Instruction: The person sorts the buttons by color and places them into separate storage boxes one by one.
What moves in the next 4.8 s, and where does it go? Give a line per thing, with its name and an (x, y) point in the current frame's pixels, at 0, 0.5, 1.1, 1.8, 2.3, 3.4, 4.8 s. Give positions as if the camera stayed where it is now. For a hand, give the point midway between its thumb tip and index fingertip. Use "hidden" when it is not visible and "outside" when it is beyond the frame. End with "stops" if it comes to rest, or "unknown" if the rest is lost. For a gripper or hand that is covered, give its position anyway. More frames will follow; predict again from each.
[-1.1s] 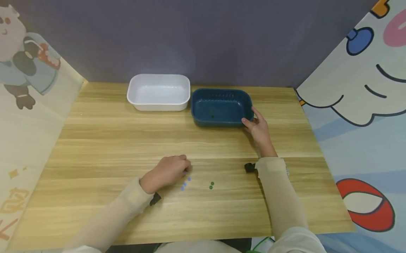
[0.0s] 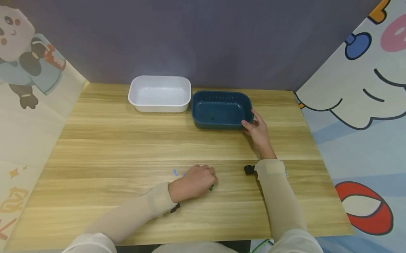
green button: (213, 186) (214, 185) (214, 178) (212, 161) (210, 154) (209, 143) (208, 121)
left hand: (212, 187) (213, 189) (210, 182) (212, 163) (211, 155) (210, 144) (209, 121)

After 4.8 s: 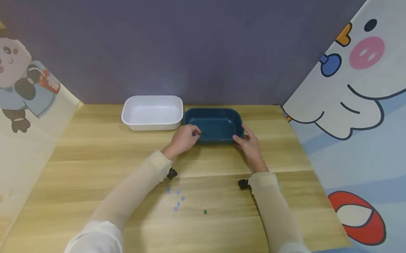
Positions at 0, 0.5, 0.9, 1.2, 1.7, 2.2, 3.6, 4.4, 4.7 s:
green button: (206, 212) (206, 212) (206, 212) (206, 212) (206, 212) hidden hidden (212, 207) (212, 202)
left hand: (201, 136) (201, 136) (207, 144) (210, 158) (211, 211) (206, 215) (211, 215) (212, 210) (213, 205)

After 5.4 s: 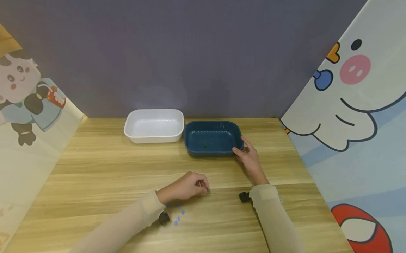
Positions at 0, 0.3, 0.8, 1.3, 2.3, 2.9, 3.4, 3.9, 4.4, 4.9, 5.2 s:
green button: (209, 191) (207, 186) (206, 182) (204, 175) (203, 154) (202, 148) hidden hidden hidden hidden hidden
left hand: (209, 193) (208, 189) (206, 184) (205, 177) (204, 155) (203, 147) (202, 146) (200, 150) (197, 153) (197, 151) (197, 148)

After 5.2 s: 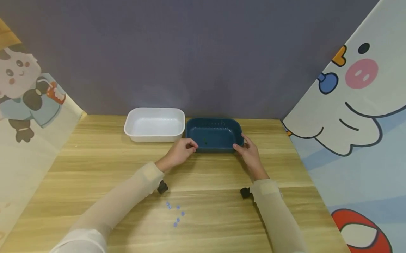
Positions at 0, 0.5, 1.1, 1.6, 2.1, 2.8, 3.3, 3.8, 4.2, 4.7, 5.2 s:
dark teal storage box: (214, 135) (214, 132) (213, 128) stops
white storage box: (155, 125) (155, 125) (155, 125) (155, 125) (155, 125) (156, 124) (156, 124) (154, 125) (153, 127) (152, 130) (151, 134)
left hand: (198, 149) (198, 144) (197, 140) (193, 139) (147, 129) (125, 123) (130, 124) (128, 126) (127, 128) (125, 132) (123, 135)
right hand: (240, 139) (239, 135) (238, 131) (238, 130) (241, 131) (223, 142) (196, 163) (174, 192) (168, 200) (167, 204) (166, 205)

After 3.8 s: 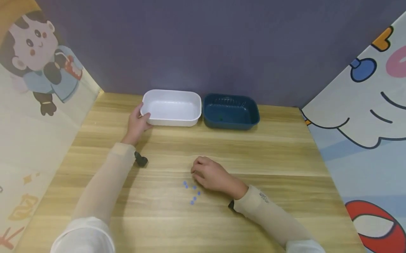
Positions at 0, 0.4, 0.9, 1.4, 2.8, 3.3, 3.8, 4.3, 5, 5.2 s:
white storage box: (171, 108) (170, 110) (170, 113) (168, 117) (168, 126) stops
light blue button: (185, 183) (185, 183) (185, 186) (184, 186) (193, 157) (195, 134) (190, 129) (190, 127) hidden hidden
left hand: (145, 108) (144, 110) (143, 113) (141, 117) (138, 126) stops
right hand: (193, 176) (187, 183) (186, 187) (184, 188) (193, 158) (196, 133) (191, 128) (191, 126) (192, 126) (193, 134)

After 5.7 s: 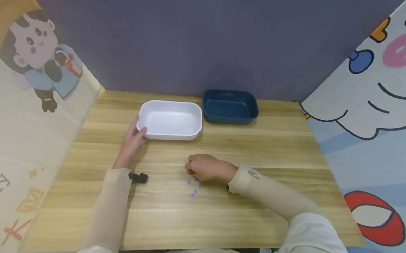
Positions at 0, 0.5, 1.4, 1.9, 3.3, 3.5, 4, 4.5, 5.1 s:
light blue button: (189, 182) (189, 182) (187, 182) (186, 179) (186, 166) (185, 165) (185, 162) (185, 161) (186, 156)
right hand: (194, 175) (190, 184) (190, 183) (188, 180) (186, 168) (186, 167) (186, 164) (186, 163) (187, 157)

